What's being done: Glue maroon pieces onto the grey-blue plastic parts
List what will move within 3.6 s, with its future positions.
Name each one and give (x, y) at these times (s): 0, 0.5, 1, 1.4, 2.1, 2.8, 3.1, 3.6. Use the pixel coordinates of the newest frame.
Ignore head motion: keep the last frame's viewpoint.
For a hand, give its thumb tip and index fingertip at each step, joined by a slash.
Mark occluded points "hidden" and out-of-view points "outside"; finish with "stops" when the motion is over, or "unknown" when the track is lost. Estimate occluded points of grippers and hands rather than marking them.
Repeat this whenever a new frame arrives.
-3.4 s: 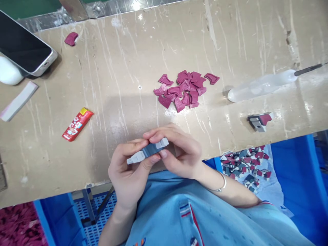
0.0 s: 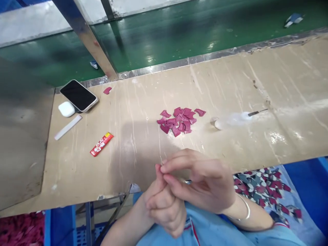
right hand: (163, 170)/(192, 194) (161, 179)/(178, 195) (159, 183)/(172, 191) (164, 184)/(165, 199) (164, 196)/(157, 201) (161, 185)/(162, 198) (164, 186)/(163, 196) (159, 185)/(159, 195)

